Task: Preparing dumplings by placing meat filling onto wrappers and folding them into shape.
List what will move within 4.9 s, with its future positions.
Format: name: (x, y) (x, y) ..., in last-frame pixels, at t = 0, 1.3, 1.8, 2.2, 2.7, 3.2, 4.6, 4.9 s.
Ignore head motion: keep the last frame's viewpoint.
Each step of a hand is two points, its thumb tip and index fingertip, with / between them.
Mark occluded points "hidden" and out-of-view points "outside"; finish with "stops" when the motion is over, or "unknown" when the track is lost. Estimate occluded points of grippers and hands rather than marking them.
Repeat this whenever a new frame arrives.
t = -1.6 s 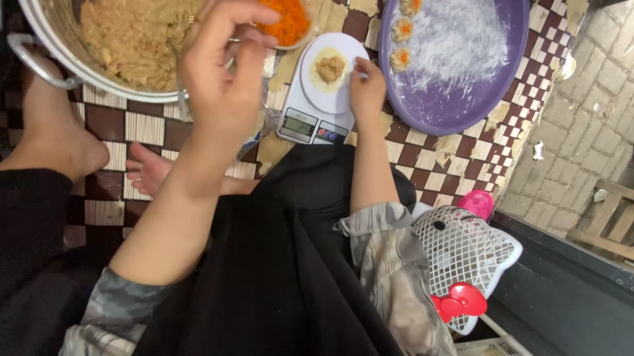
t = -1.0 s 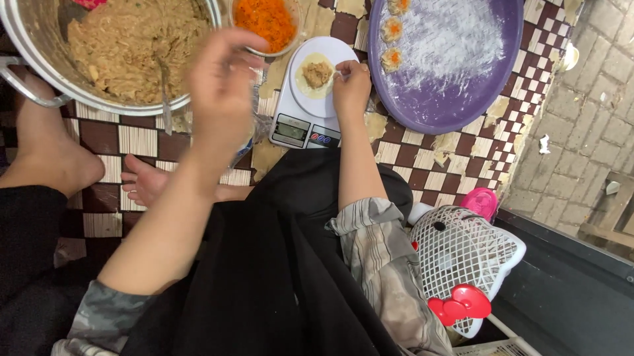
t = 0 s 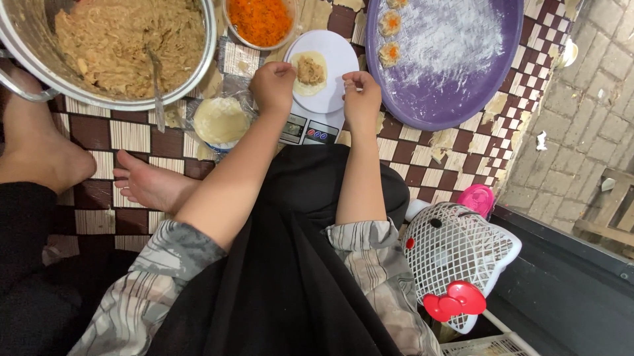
dumpling wrapper with meat filling: (309, 72) (340, 91) (377, 114) (522, 236) outside outside outside outside
left hand: (291, 71)/(289, 70) (313, 64)/(346, 62) (358, 79)/(380, 79) (552, 230)/(550, 198) outside outside outside outside
right hand: (349, 85)/(345, 80) (353, 117)/(356, 106) (384, 134)/(398, 125) (518, 263)/(542, 253) outside outside outside outside

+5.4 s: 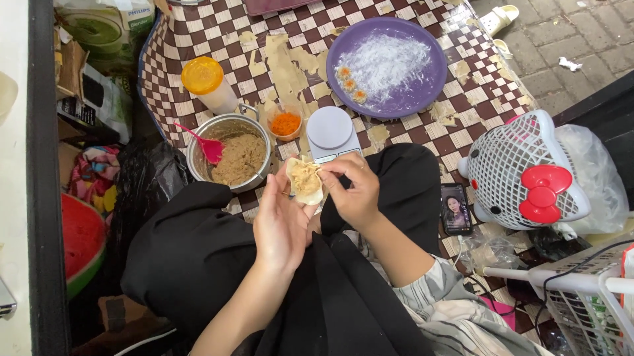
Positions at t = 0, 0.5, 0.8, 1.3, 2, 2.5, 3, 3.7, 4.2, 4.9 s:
dumpling wrapper with meat filling: (305, 180) (310, 183) (311, 179) (306, 178) (311, 178) (310, 174) (320, 179) (312, 179) (307, 175) (295, 173)
left hand: (269, 175)/(291, 156) (271, 176)/(298, 157) (270, 174)/(302, 157) (267, 175)/(297, 156) (272, 176)/(303, 161) (275, 177)/(301, 159) (299, 181)/(307, 156) (298, 181)/(302, 160) (295, 181)/(297, 160) (278, 180)/(283, 160)
right hand: (319, 170)/(322, 168) (326, 170)/(326, 171) (330, 176)/(329, 171) (328, 169)/(325, 167) (326, 168)/(325, 168) (321, 169)/(322, 166) (330, 167)/(324, 163) (326, 178)/(324, 170) (330, 173)/(331, 167) (311, 181)/(314, 173)

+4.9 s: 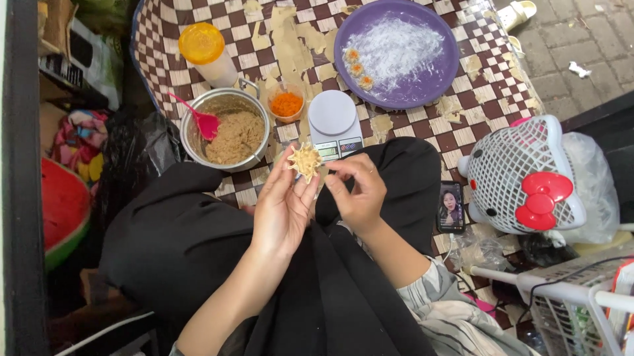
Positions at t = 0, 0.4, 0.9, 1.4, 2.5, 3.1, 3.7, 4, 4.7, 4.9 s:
dumpling wrapper with meat filling: (305, 160) (297, 170) (201, 94) hidden (138, 119) (149, 122) (190, 104) (203, 104) (197, 106) (208, 108)
metal fork: hidden hidden hidden (226, 147) (228, 123) (223, 109) (197, 98) (205, 100) stops
left hand: (287, 166)/(293, 145) (277, 169)/(284, 160) (183, 98)/(192, 89) unknown
right hand: (323, 172)/(327, 163) (305, 173)/(308, 169) (326, 152)/(326, 147) (234, 161)/(242, 146) (240, 122)/(240, 116) (242, 107)/(245, 100) (223, 101)/(230, 100) (227, 102)/(234, 99) (236, 102)/(243, 100) (233, 99)/(242, 96)

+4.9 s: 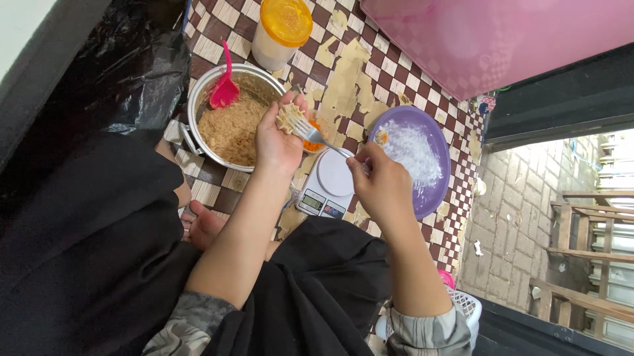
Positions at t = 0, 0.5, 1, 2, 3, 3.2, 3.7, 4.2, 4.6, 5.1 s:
dumpling wrapper with meat filling: (290, 118) (293, 114) (295, 120) (300, 116) (301, 116) (301, 116) (304, 117) (304, 117) (306, 118) (307, 113)
metal fork: (321, 140) (329, 137) (328, 132) (327, 137) (334, 145) (330, 148) (344, 132) (335, 140) (339, 134) (347, 127)
left hand: (271, 101)/(287, 91) (273, 100)/(290, 88) (274, 104)/(294, 92) (283, 95)/(300, 85) (281, 98)/(299, 88) (282, 100)/(299, 89) (286, 102)/(304, 89) stops
right hand: (349, 164)/(357, 166) (361, 164)/(367, 166) (356, 157)/(364, 161) (355, 165)/(358, 168) (363, 172)/(368, 172) (361, 173)/(365, 173) (369, 160)/(377, 163) (364, 163)/(369, 166) (366, 159)/(372, 162) (376, 154)/(379, 158)

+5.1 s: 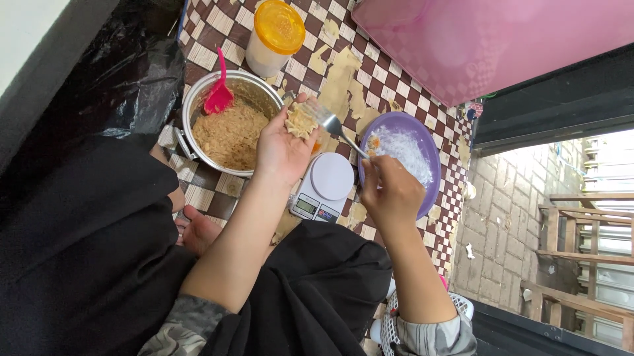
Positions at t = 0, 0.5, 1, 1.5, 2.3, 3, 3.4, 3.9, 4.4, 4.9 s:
dumpling wrapper with meat filling: (301, 120) (302, 121) (300, 124) (299, 125) (300, 122) (302, 126) (302, 126) (300, 123) (299, 124) (283, 125)
metal fork: (340, 133) (343, 128) (337, 135) (333, 136) (336, 136) (339, 136) (338, 136) (335, 142) (341, 134) (363, 127)
left hand: (281, 106)/(299, 94) (285, 102)/(301, 94) (286, 104)/(299, 93) (280, 106)/(299, 94) (276, 105)/(301, 94) (285, 104)/(302, 95) (285, 106)/(303, 96) (281, 105)/(302, 95) (285, 105)/(302, 94) (272, 102)/(280, 95)
right hand: (368, 158)/(371, 162) (369, 156)/(372, 160) (362, 159)/(367, 164) (360, 161)/(362, 167) (359, 164)/(363, 169) (362, 162)/(365, 166) (359, 162)/(363, 166) (355, 168)/(359, 172) (362, 160)/(366, 166) (374, 159)/(378, 161)

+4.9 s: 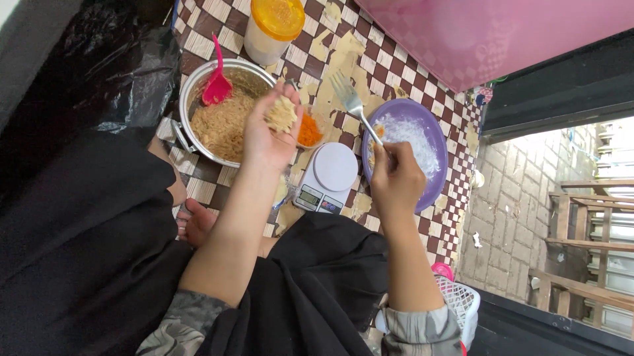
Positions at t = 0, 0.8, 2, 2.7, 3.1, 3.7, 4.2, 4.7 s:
dumpling wrapper with meat filling: (280, 115) (251, 96) (269, 105) (303, 131) (305, 132) (306, 130) (306, 132) (303, 135)
metal fork: (361, 116) (265, 132) stops
left hand: (268, 92)/(277, 83) (237, 88)/(250, 71) (249, 90)/(271, 81) (288, 112)/(306, 109) (290, 113)/(309, 110) stops
right hand: (376, 148)/(381, 151) (322, 145)/(323, 142) (308, 125)/(308, 124) (314, 129)/(315, 125) (322, 126)/(316, 123) (327, 124)/(311, 122) (334, 119)/(317, 120) (346, 124)/(325, 117)

